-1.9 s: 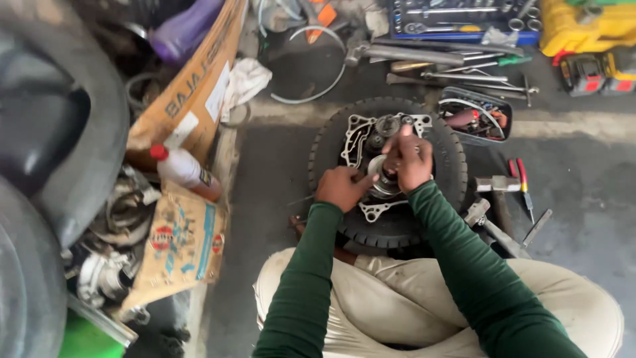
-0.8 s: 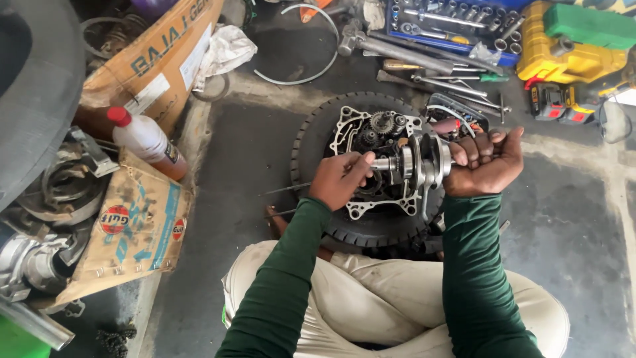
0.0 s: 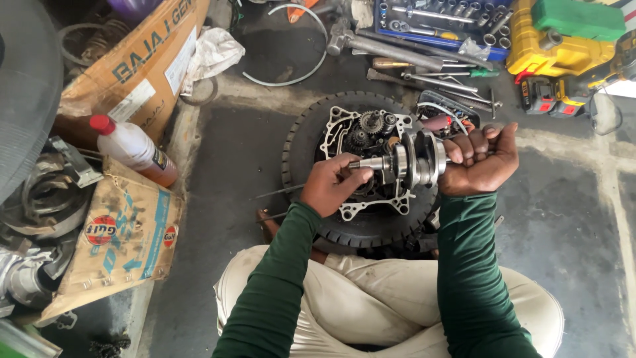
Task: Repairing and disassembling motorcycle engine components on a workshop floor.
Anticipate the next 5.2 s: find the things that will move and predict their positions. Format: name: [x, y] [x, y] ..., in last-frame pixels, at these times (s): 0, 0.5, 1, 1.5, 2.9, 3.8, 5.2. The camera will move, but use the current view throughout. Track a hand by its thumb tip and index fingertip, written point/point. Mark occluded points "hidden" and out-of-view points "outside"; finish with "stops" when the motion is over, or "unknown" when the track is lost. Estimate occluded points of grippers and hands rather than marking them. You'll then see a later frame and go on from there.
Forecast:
steel crankshaft with connecting rod: [415, 161] [415, 160] [417, 159] [421, 161] [446, 137] [417, 153] [395, 157]
left hand: [367, 175]/[364, 169] [369, 174]/[363, 168] [364, 169]/[367, 164] [365, 173]/[369, 166] [363, 161]/[361, 160] [399, 204]/[411, 211] [375, 134]/[365, 135]
right hand: [520, 123]/[492, 137] [517, 124]/[491, 138] [517, 124]/[491, 136] [533, 122]/[498, 138] [548, 118]/[492, 149] [540, 128]/[497, 141] [491, 110]/[456, 132]

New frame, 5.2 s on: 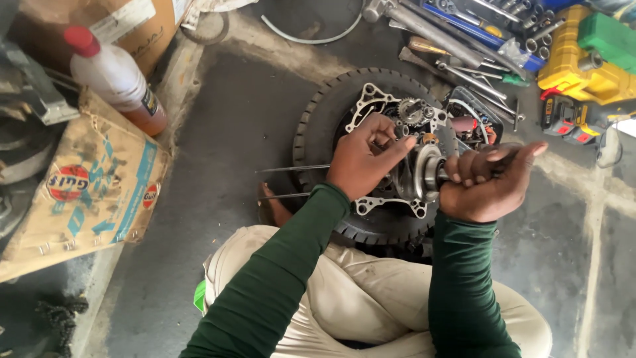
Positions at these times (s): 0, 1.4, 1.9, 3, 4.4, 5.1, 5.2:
steel crankshaft with connecting rod: [421, 172] [427, 160] [426, 164] [389, 171] [419, 162] stops
left hand: [410, 141]/[394, 137] [410, 142]/[401, 135] [403, 142]/[402, 133] [361, 129]/[360, 126] [401, 156]/[392, 142] [385, 143]/[380, 136] [384, 144]/[378, 137]
right hand: [548, 153]/[497, 164] [552, 131]/[520, 135] [565, 136]/[523, 144] [488, 144]/[456, 149] [534, 137]/[500, 142] [526, 139]/[487, 143] [524, 140]/[485, 145]

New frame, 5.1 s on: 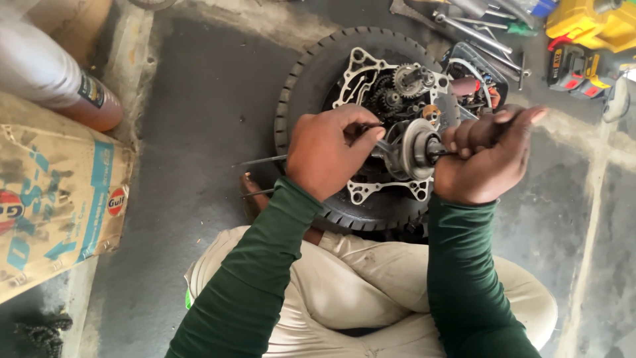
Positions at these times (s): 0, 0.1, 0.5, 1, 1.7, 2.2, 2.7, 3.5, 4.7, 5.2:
steel crankshaft with connecting rod: [414, 150] [417, 150] [416, 149] [427, 150] [535, 153] [487, 158] [434, 145] [433, 152] [411, 138] [410, 147]
left hand: [382, 131]/[375, 122] [380, 132]/[373, 123] [380, 133]/[374, 123] [402, 159]/[393, 139] [423, 189]/[426, 169] [398, 147]/[398, 136] [398, 147]/[392, 134] [401, 189]/[398, 172] [349, 121]/[340, 169] [362, 140]/[356, 155]
right hand: [549, 117]/[501, 122] [547, 119]/[498, 125] [547, 118]/[493, 127] [620, 133]/[552, 134] outside/[615, 184] [619, 146]/[555, 157] [564, 134]/[520, 136] [580, 116]/[566, 132] [529, 108]/[519, 87] [530, 111]/[506, 120]

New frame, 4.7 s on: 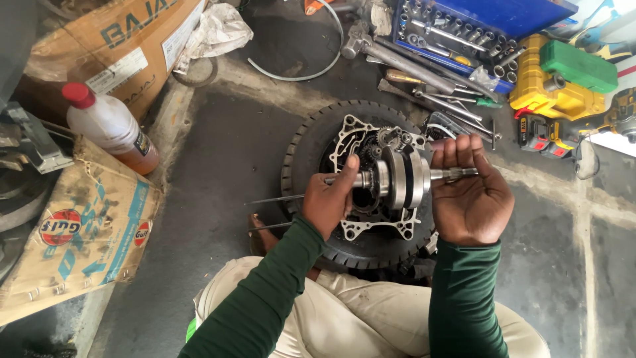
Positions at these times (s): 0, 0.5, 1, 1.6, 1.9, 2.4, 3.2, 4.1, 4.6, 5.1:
steel crankshaft with connecting rod: [401, 178] [402, 186] [413, 195] [418, 197] [424, 190] [395, 199] [367, 191] [362, 190] stops
left hand: [354, 165]/[348, 204] [364, 180]/[361, 193] [375, 201]/[372, 195] [375, 192]/[378, 189] [407, 234]/[411, 231] [358, 186]/[344, 199] [339, 187]/[321, 198] [335, 191]/[316, 198] stops
right hand: [485, 154]/[475, 140] [491, 158]/[473, 164] [519, 170]/[495, 189] [540, 184]/[510, 196] [547, 191]/[506, 196] [483, 173]/[445, 187] [424, 161]/[400, 174] [393, 158]/[375, 174] [399, 166]/[379, 178] [398, 170]/[379, 181]

